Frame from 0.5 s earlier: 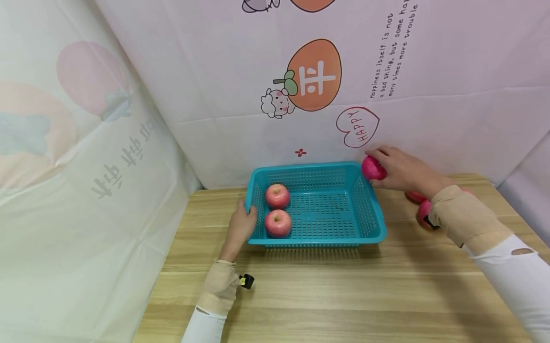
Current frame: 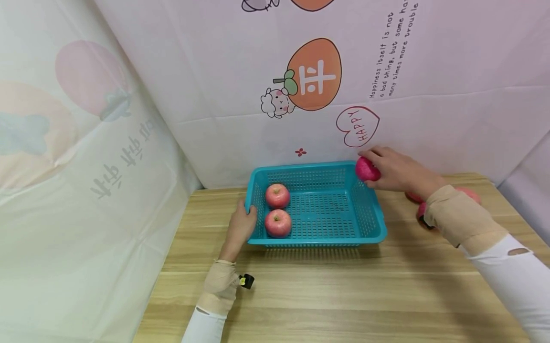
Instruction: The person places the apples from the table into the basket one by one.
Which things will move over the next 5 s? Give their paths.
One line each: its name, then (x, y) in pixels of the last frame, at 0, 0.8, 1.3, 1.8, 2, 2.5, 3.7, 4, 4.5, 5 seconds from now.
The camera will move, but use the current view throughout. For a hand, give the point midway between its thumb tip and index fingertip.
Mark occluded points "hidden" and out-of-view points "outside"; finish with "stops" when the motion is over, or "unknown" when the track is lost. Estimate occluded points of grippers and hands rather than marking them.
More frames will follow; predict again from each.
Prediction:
magenta apple: (368, 169) (355, 175) (348, 177) (340, 178) (337, 179) (331, 183) (319, 195) (317, 199) (313, 205) (311, 210)
right hand: (368, 169) (355, 176) (347, 178) (341, 180) (338, 181) (331, 185) (319, 199) (316, 203) (314, 209) (312, 213)

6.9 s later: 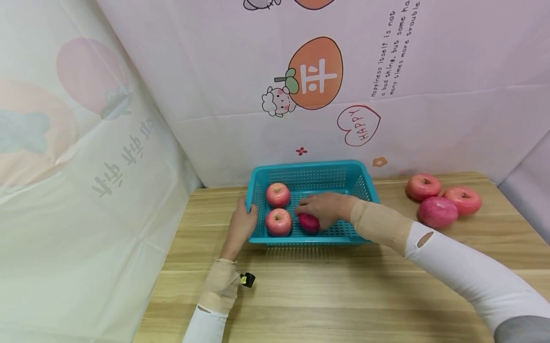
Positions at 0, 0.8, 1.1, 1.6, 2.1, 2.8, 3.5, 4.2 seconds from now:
right hand: (312, 222) (312, 224) (313, 223) (316, 219) (321, 216) (329, 213) (340, 210) (348, 210)

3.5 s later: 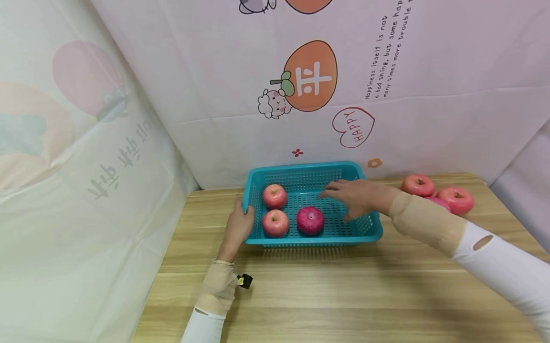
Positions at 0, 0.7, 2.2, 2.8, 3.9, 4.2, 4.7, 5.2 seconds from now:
right hand: (336, 210) (343, 211) (362, 206) (370, 203) (387, 201) (393, 199) (401, 200) (410, 203)

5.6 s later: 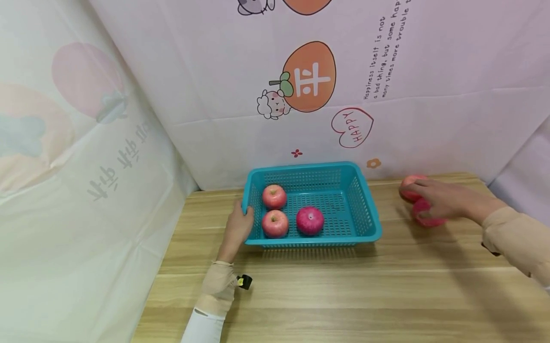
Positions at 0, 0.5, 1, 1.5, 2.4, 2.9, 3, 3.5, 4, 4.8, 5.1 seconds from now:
magenta apple: (431, 212) (431, 212) (429, 212) (428, 212) (426, 213) (426, 214) (425, 213) (425, 213) (425, 213) (423, 207) (421, 204)
right hand: (416, 203) (420, 204) (424, 207) (427, 211) (427, 213) (424, 214) (424, 214) (424, 214) (424, 213) (423, 206) (421, 202)

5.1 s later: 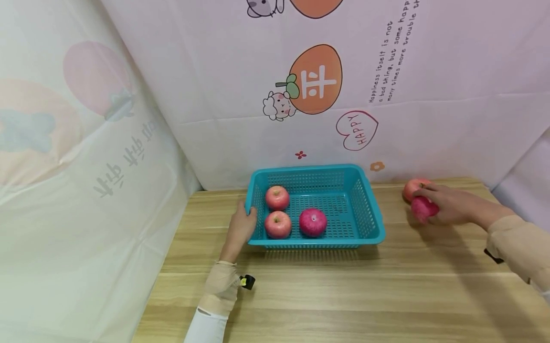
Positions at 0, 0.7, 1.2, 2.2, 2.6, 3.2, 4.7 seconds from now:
magenta apple: (425, 208) (419, 203) (415, 200) (408, 198) (405, 196) (398, 192) (384, 186)
right hand: (425, 207) (418, 205) (413, 204) (405, 199) (403, 198) (397, 194) (382, 188)

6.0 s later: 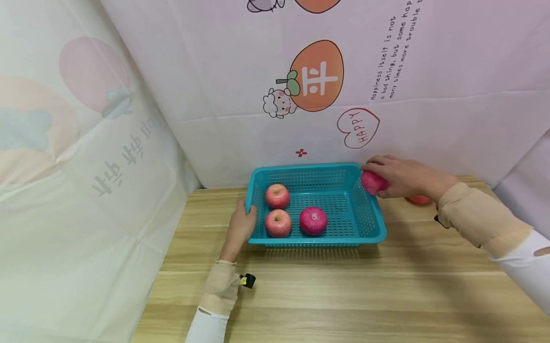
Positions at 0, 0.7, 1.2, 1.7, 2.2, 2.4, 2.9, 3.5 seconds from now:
magenta apple: (375, 180) (367, 181) (363, 181) (358, 181) (353, 181) (352, 181) (350, 181) (346, 182)
right hand: (374, 183) (365, 184) (362, 185) (358, 185) (353, 186) (352, 186) (350, 186) (346, 187)

